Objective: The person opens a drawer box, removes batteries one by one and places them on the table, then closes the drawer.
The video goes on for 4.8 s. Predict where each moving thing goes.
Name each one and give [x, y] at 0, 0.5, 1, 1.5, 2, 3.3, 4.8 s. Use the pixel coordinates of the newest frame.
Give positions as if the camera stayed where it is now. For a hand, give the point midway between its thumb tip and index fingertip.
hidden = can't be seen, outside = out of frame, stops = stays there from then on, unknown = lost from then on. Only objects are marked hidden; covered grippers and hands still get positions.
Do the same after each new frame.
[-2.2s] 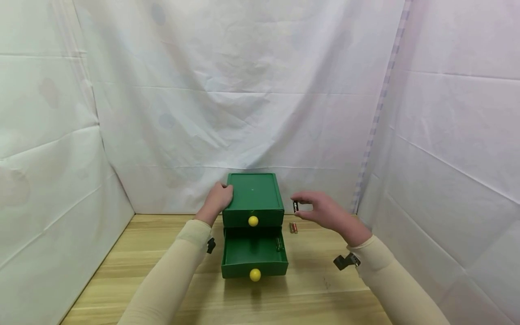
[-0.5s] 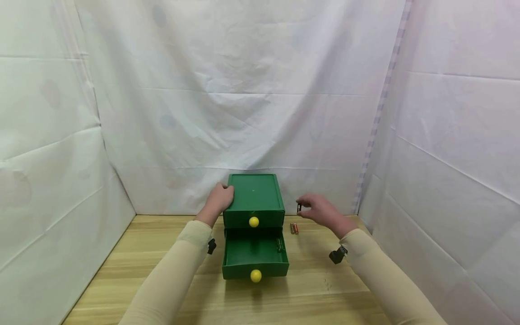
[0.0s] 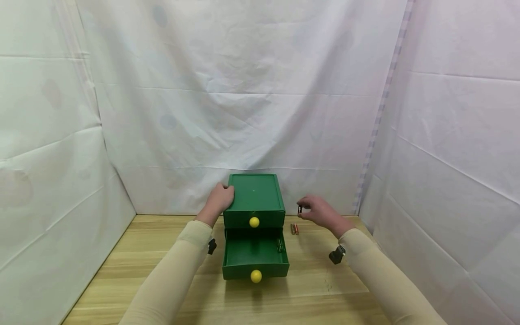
black battery: [300, 209] [300, 215] [301, 217] [301, 220] [302, 222] [301, 227] [301, 227]
right hand: [297, 212] [298, 217] [300, 219] [300, 223] [300, 224] [299, 231] [298, 233]

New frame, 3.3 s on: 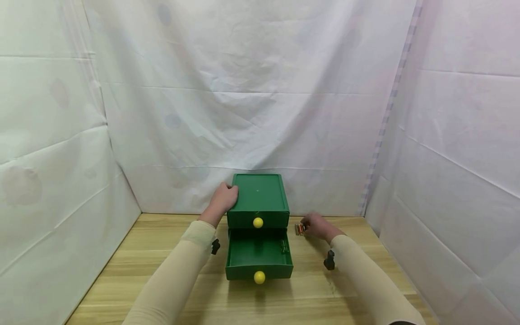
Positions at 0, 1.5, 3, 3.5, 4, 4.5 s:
right hand: [303, 232] [303, 233] [295, 226] [280, 239] [274, 254] [278, 250]

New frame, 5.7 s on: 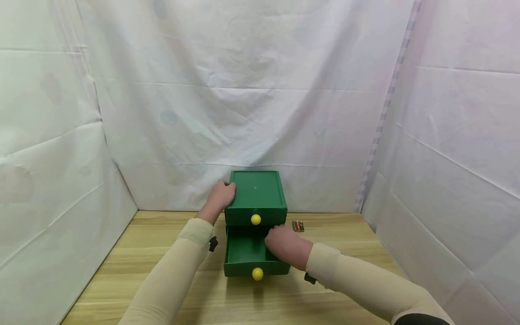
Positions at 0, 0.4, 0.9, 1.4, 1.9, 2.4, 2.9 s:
right hand: [278, 248] [277, 248] [276, 248] [272, 249] [268, 252] [266, 245] unknown

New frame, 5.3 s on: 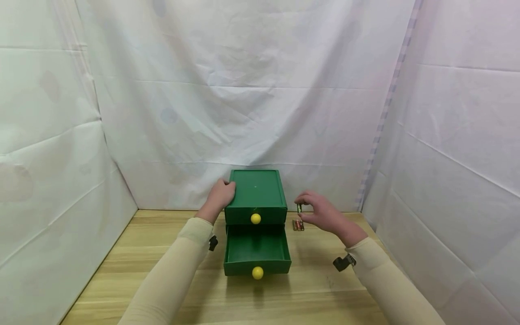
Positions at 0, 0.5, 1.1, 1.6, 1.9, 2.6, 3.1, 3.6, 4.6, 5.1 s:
green battery: [299, 209] [304, 208] [306, 206] [308, 203] [309, 202] [310, 205] [309, 211] [308, 217] [307, 222] [307, 223]
right hand: [296, 211] [301, 210] [304, 207] [306, 204] [308, 202] [309, 205] [307, 211] [307, 218] [305, 225] [305, 226]

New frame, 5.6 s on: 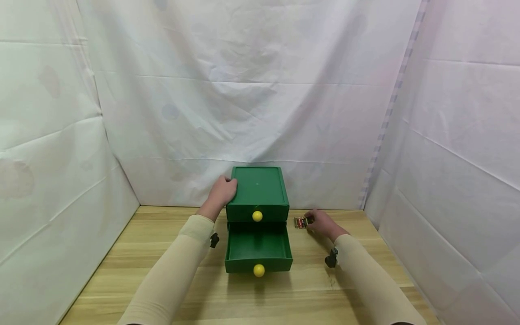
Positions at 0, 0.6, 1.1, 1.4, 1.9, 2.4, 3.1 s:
right hand: [307, 224] [306, 225] [307, 223] [308, 219] [303, 219] [288, 231] unknown

